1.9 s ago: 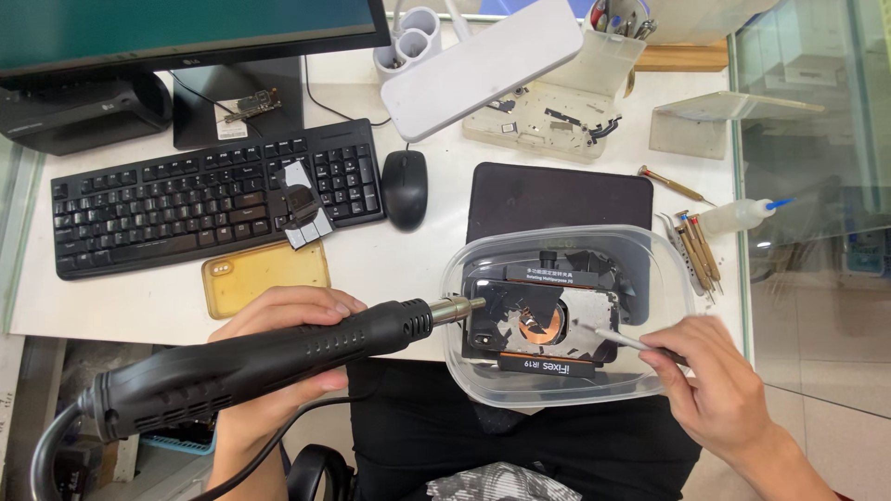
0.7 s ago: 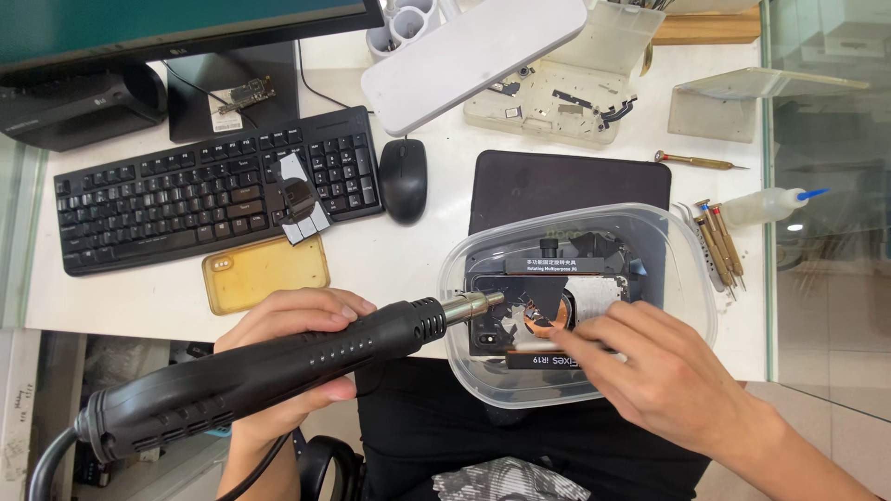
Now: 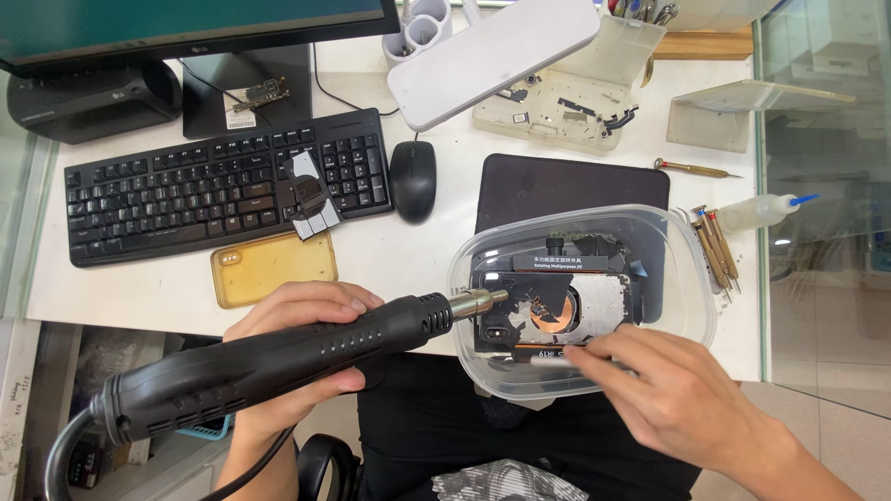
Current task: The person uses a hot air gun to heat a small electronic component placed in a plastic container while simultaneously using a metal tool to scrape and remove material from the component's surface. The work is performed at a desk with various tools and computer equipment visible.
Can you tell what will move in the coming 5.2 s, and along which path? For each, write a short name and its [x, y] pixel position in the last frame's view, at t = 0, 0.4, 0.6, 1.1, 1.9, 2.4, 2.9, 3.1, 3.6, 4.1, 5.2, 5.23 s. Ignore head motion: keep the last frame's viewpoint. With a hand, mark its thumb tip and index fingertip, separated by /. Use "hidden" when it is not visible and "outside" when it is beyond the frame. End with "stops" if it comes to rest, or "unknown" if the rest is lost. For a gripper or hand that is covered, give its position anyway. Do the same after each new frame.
black hot air gun: [285, 360] [284, 361] [296, 358] [305, 354] [309, 357] [307, 358] [305, 355] [304, 356] [304, 357] [302, 358] stops
silver metal scraping knife: [585, 362] [574, 337] [573, 334] [587, 330] [577, 328] [577, 330] [575, 333] [574, 332] [574, 334] [573, 334] [579, 360] [582, 354]
left hand: [372, 372]/[355, 312] [368, 373]/[353, 314] [382, 377]/[364, 316] [389, 374]/[373, 315] [391, 377]/[376, 320] [390, 379]/[375, 321] [388, 375]/[373, 318] stops
right hand: [600, 381]/[572, 351] [619, 361]/[588, 330] [625, 352]/[588, 322] [624, 348]/[576, 321] [607, 335]/[598, 311] [607, 341]/[599, 322] [612, 343]/[597, 326] [613, 338]/[599, 321] [608, 344]/[596, 329] [608, 343]/[596, 326] [616, 362]/[603, 345] [621, 357]/[608, 339]

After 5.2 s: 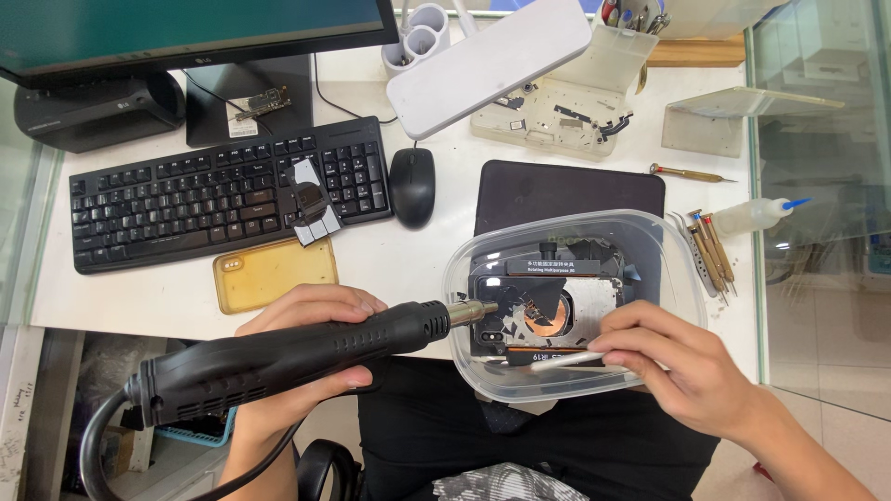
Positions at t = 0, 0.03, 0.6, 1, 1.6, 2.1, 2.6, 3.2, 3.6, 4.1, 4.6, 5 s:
silver metal scraping knife: [574, 359] [576, 354] [556, 371] [561, 343] [568, 335] [567, 329] [564, 325] [556, 325] stops
right hand: [610, 361]/[597, 344] [615, 356]/[602, 339] [597, 377]/[585, 357] [601, 362]/[589, 336] [603, 350]/[595, 331] [597, 348]/[586, 327] [600, 342]/[583, 321] [596, 336]/[585, 320] [592, 345]/[570, 328] [605, 344]/[574, 324] [599, 342]/[584, 326] [595, 348]/[583, 332]

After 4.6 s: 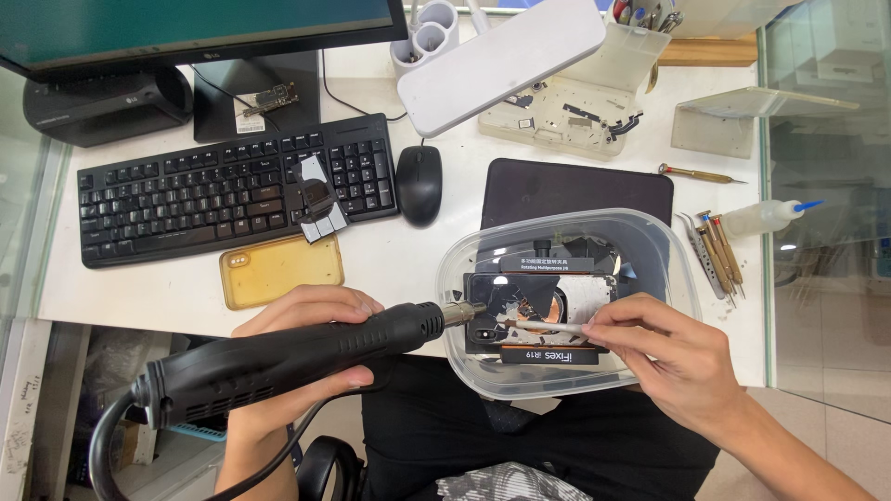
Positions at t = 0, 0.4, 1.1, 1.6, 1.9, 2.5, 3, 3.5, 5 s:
silver metal scraping knife: [562, 328] [562, 329] [544, 326] [548, 325] [544, 326] [544, 323] [543, 328] [539, 325] [539, 321]
right hand: [605, 343]/[590, 327] [600, 349]/[588, 333] [578, 352]/[566, 327] [573, 342]/[569, 319] [568, 343]/[567, 322] [572, 346]/[554, 323] [570, 352]/[559, 322] [561, 345]/[550, 316] [554, 331]/[548, 316]

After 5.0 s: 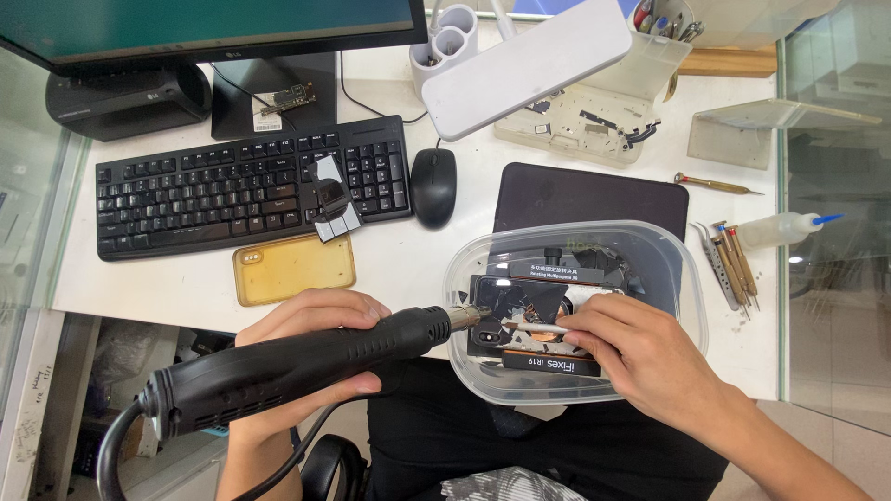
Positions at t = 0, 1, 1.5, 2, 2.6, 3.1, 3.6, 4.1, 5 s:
silver metal scraping knife: [551, 328] [550, 333] [555, 330] [552, 332] [564, 337] [535, 329] [523, 330] [526, 330] [534, 353]
right hand: [567, 340]/[561, 324] [565, 349]/[558, 332] [576, 335]/[564, 327] [572, 341]/[557, 328] [581, 348]/[579, 338] [553, 338]/[545, 324] [539, 340]/[533, 326] [543, 346]/[538, 327] [561, 362]/[553, 352]

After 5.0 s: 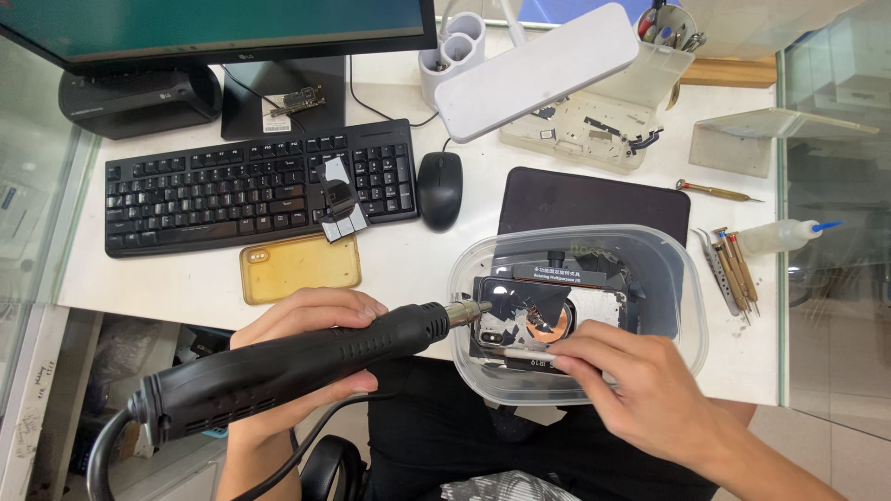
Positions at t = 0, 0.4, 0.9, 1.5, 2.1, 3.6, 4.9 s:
silver metal scraping knife: [537, 356] [548, 359] [528, 363] [545, 399] [565, 344] [549, 344] [540, 335]
right hand: [564, 365]/[556, 355] [569, 376]/[568, 356] [550, 386]/[552, 367] [572, 422]/[569, 400] [580, 358]/[581, 345] [565, 364]/[565, 347] [554, 363]/[546, 327]

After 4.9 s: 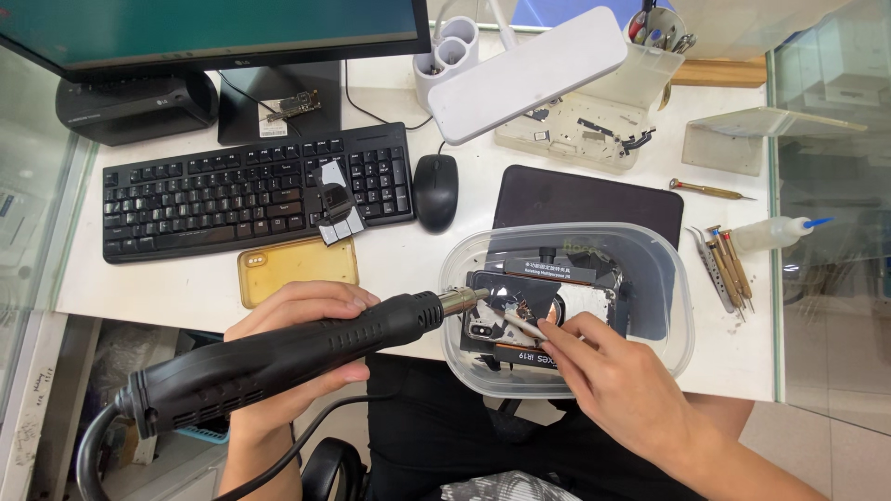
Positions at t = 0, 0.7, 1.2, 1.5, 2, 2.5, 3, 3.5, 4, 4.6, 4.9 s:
black hot air gun: [290, 354] [299, 357] [299, 355] [300, 357] [307, 352] [309, 352] [307, 352] [308, 351] [303, 350] stops
silver metal scraping knife: [533, 331] [563, 340] [571, 337] [568, 338] [559, 332] [560, 331] [562, 301] [565, 307] [567, 302] [564, 299] [560, 310]
left hand: [376, 369]/[354, 311] [383, 368]/[363, 312] [383, 369]/[366, 314] [386, 370]/[366, 315] [389, 370]/[372, 313] [389, 367]/[372, 314] [393, 367]/[372, 314] [392, 366]/[372, 312] [388, 365]/[367, 311] stops
right hand: [548, 358]/[539, 323] [576, 356]/[572, 337] [579, 354]/[575, 333] [577, 354]/[573, 333] [574, 352]/[571, 331] [573, 350]/[570, 328] [591, 308]/[572, 297] [582, 315]/[584, 303] [588, 314]/[592, 299] [579, 319]/[584, 305] [581, 324]/[584, 309]

